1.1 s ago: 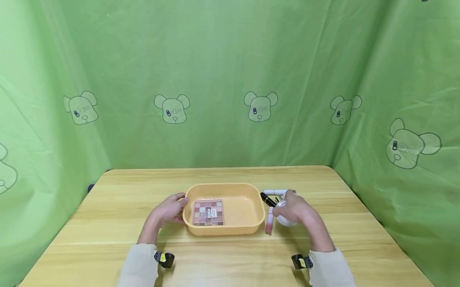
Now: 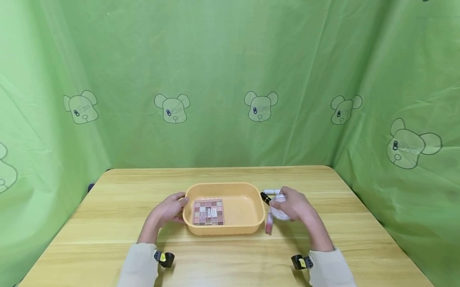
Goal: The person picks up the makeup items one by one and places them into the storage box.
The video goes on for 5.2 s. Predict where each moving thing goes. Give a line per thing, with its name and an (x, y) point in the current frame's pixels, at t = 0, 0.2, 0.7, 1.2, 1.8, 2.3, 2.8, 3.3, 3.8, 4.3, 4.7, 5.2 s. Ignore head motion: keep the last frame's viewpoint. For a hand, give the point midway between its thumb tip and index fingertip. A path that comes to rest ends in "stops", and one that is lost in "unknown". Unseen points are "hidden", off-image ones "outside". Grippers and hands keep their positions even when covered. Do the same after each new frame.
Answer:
round pink powder compact: (281, 210) (280, 207) (278, 197) (275, 190) (265, 190) (256, 194) (246, 201) (238, 211) (236, 216) stops
right hand: (285, 201) (287, 200) (290, 192) (287, 187) (278, 185) (269, 187) (258, 193) (250, 202) (250, 208) stops

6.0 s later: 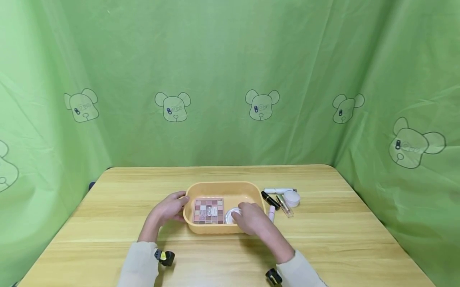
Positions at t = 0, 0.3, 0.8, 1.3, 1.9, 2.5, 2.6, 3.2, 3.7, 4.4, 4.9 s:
right hand: (247, 208) (247, 208) (246, 207) (246, 203) (255, 191) (269, 182) (272, 181) (292, 179) (301, 184) (301, 190) (300, 193)

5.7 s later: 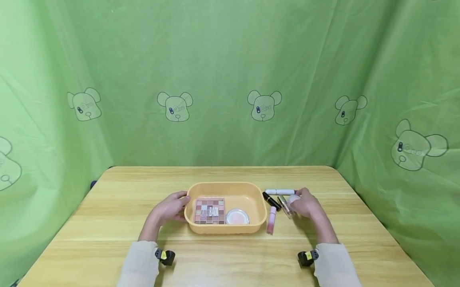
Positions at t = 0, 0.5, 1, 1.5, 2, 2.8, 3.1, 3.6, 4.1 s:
small pale pink jar: (295, 202) (296, 202) (297, 200) (297, 199) (296, 197) (290, 190) (289, 187) (281, 185) (273, 182)
right hand: (306, 198) (307, 201) (309, 199) (311, 196) (309, 192) (304, 184) (301, 183) (293, 180) (285, 177)

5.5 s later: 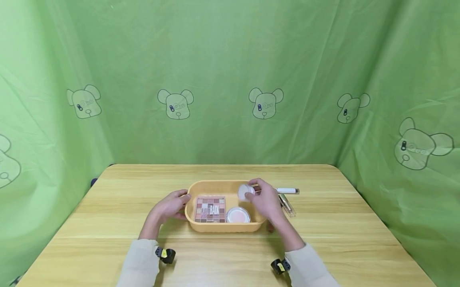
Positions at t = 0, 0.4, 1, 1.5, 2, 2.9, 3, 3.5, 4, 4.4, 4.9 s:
small pale pink jar: (247, 192) (243, 197) (240, 198) (241, 199) (241, 198) (235, 199) stops
right hand: (257, 188) (253, 193) (251, 194) (252, 195) (253, 194) (252, 196) (251, 197) (251, 197) (257, 187) (263, 184) (272, 183)

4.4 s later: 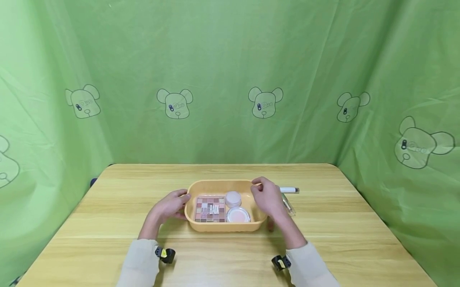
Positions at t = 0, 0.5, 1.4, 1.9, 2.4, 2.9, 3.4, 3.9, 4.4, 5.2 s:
pink lip gloss tube: (271, 224) (271, 224) (271, 224) (271, 224) (272, 220) (270, 219) (270, 219) (274, 219) (275, 217) (276, 210)
right hand: (263, 183) (272, 182) (282, 194) (284, 206) (284, 209) (285, 214) (285, 213) (283, 213) (284, 211) (283, 205)

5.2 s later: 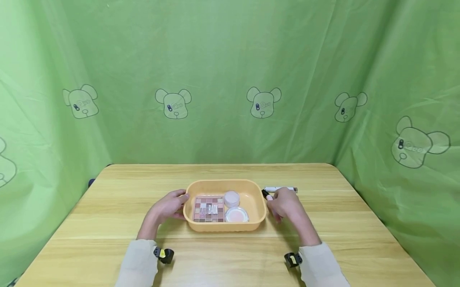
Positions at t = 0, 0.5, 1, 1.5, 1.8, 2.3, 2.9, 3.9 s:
pink lip gloss tube: (274, 209) (272, 201) (269, 193) (258, 194) (254, 197) (250, 203) (249, 206) (250, 207)
right hand: (281, 204) (281, 194) (278, 185) (267, 184) (262, 186) (257, 193) (259, 199) (260, 202)

